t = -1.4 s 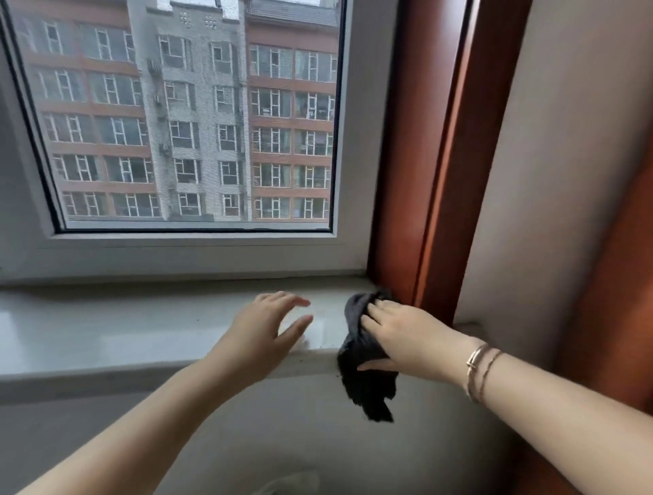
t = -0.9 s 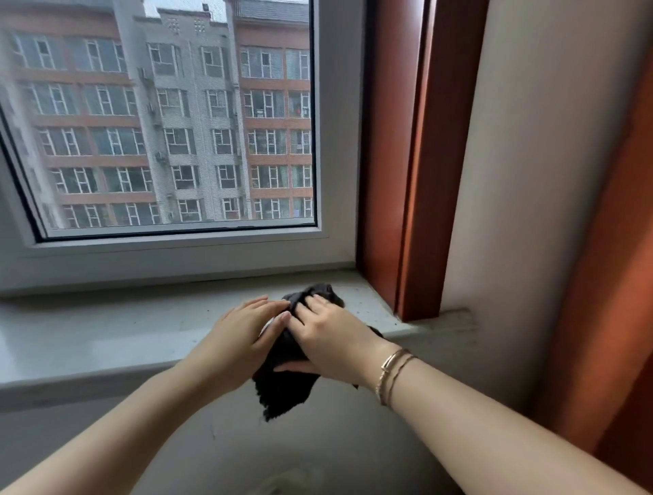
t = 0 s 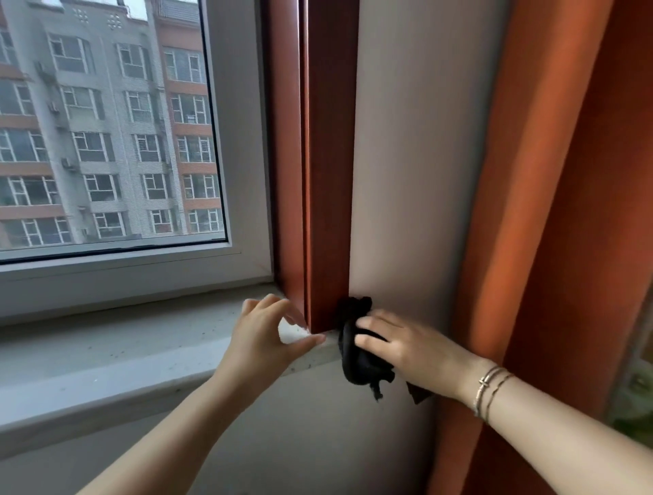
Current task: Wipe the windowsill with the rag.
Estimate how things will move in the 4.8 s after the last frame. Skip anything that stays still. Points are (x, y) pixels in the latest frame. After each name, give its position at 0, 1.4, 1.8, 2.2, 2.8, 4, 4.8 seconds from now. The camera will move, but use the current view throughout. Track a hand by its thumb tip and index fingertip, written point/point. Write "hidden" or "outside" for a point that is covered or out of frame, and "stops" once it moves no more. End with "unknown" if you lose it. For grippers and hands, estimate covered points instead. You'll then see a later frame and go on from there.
dark gray rag: (367, 349) (364, 379) (369, 380) (333, 357) (282, 374) (184, 359) (1, 371)
left hand: (325, 337)/(305, 328) (302, 308)/(299, 312) (290, 329)/(293, 334) (280, 334)/(283, 335) (218, 355)/(220, 350) (11, 345)/(27, 344) outside
right hand: (385, 343)/(355, 332) (355, 402)/(362, 355) (380, 412)/(357, 382) (340, 363)/(335, 364) (297, 366)/(278, 376) (133, 362)/(135, 324) outside

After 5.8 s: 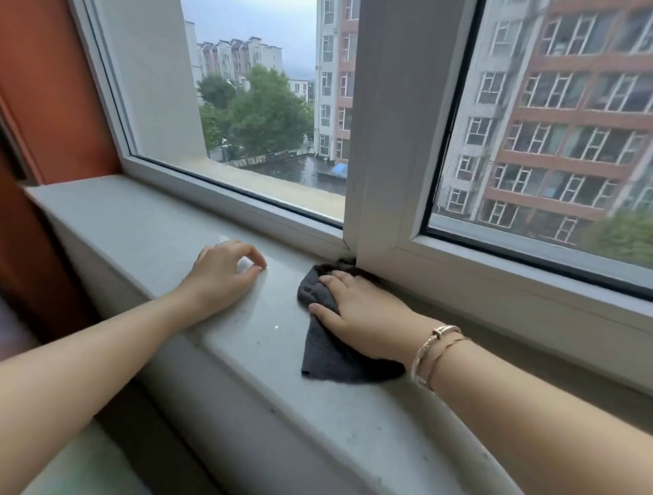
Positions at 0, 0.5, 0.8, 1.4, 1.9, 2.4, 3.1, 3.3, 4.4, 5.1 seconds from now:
dark gray rag: (345, 327) (342, 370) (435, 448) (490, 493) outside (403, 462) outside (381, 435) (229, 327) (211, 314)
left hand: (260, 263)/(266, 266) (230, 275)/(238, 272) (236, 265)/(245, 260) (300, 300)/(306, 299) (306, 301)/(310, 301) (292, 297)/(301, 303) (288, 293)/(304, 301) (266, 279)/(286, 283) (123, 282)/(151, 272) (87, 299)/(150, 271)
right hand: (310, 302)/(319, 274) (289, 345)/(313, 302) (372, 433)/(383, 339) (423, 494)/(415, 371) outside/(483, 457) outside/(400, 426) outside/(483, 476) (324, 456)/(359, 394) (187, 341)/(216, 305) (169, 322)/(199, 293)

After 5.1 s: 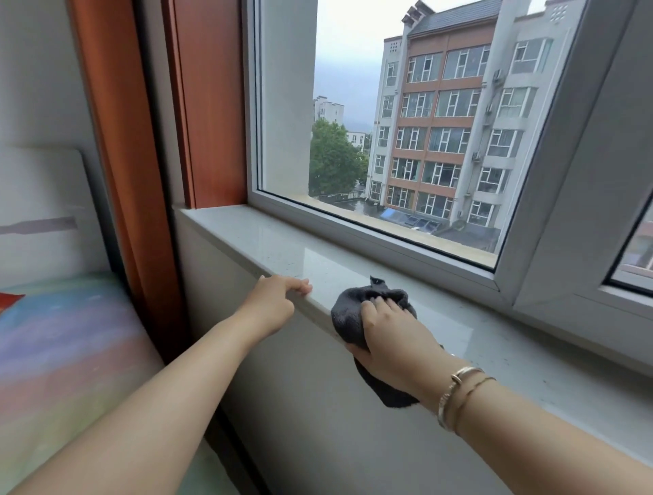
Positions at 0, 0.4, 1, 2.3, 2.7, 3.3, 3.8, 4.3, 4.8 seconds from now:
dark gray rag: (377, 335) (492, 363) (484, 342) (375, 279) (369, 283) (351, 272) (367, 287) (341, 290) (362, 320)
left hand: (268, 306)/(311, 289) (307, 284)/(314, 289) (329, 269)/(315, 274) (295, 255)/(278, 246) (296, 255)/(278, 247) (289, 253)/(280, 249) (284, 256)/(259, 248) (259, 253)/(246, 251) (264, 253)/(251, 254)
right hand: (344, 336)/(363, 314) (455, 341)/(463, 324) (454, 324)/(442, 290) (352, 267)/(348, 255) (351, 267)/(336, 259) (330, 258)/(321, 258) (346, 285)/(329, 269) (319, 280)/(306, 271) (339, 338)/(319, 287)

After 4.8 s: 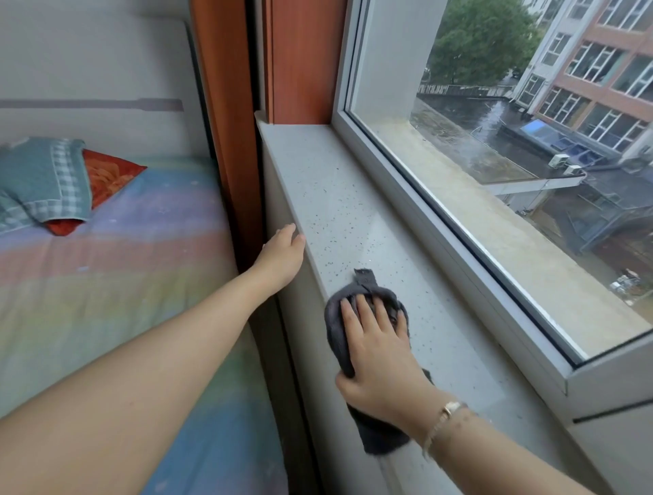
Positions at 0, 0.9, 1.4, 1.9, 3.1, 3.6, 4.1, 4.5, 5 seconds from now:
dark gray rag: (369, 357) (319, 254) (355, 231) (343, 187) (319, 146) (312, 149) (308, 150) (305, 153) (279, 152)
left hand: (301, 234)/(293, 223) (270, 207)/(269, 199) (291, 173)/(287, 164) (293, 154)/(286, 141) (276, 134)/(269, 120) (272, 137)/(264, 124) (271, 138)/(265, 126) (272, 140)/(264, 126) (235, 125)/(237, 118)
right hand: (335, 369)/(342, 298) (300, 251)/(296, 211) (339, 213)/(348, 196) (331, 171)/(340, 156) (310, 132)/(317, 128) (302, 139)/(304, 127) (297, 139)/(298, 132) (289, 144)/(294, 134) (266, 150)/(270, 137)

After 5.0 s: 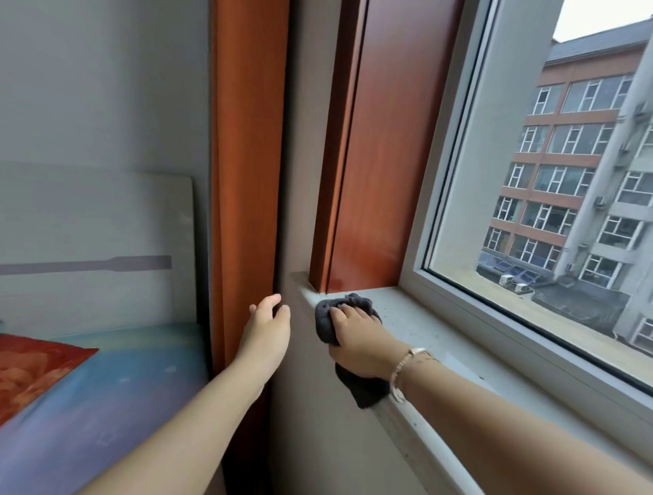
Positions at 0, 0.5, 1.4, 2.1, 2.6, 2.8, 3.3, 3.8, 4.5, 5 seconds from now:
dark gray rag: (352, 342) (323, 324) (304, 312) (382, 373) (368, 326) (398, 319) (493, 403) (466, 429) (509, 418) outside
left hand: (282, 305)/(280, 290) (251, 307)/(253, 291) (234, 295)/(238, 284) (297, 310)/(303, 297) (339, 319)/(337, 299) (342, 318)/(339, 301) (350, 328)/(336, 307) (403, 359)/(395, 331) (429, 371)/(430, 347) outside/(615, 325)
right hand: (332, 343)/(332, 316) (319, 321)/(297, 296) (296, 311)/(295, 303) (355, 353)/(350, 325) (349, 311)/(343, 294) (383, 305)/(382, 291) (468, 381)/(455, 347) (438, 406)/(422, 380) (495, 402)/(476, 373) outside/(603, 323)

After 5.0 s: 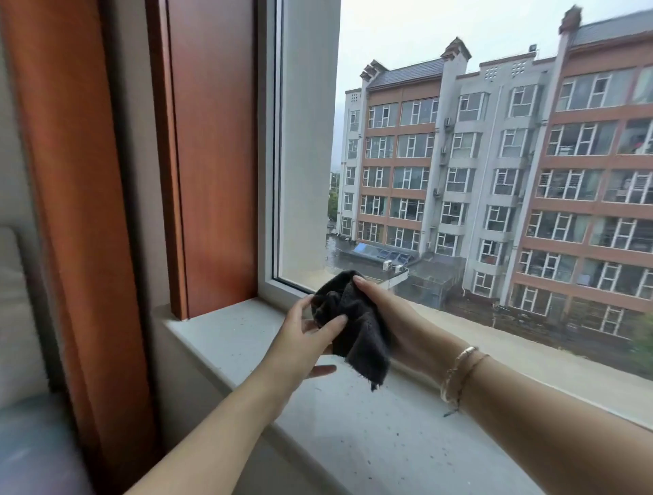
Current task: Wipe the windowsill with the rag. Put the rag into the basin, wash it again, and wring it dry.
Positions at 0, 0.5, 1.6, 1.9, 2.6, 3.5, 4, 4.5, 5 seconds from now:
dark gray rag: (353, 325) (518, 357) hidden hidden hidden hidden hidden hidden hidden
left hand: (342, 316)/(328, 296) (511, 321)/(497, 305) unknown
right hand: (348, 281)/(334, 295) (508, 311)/(488, 324) unknown

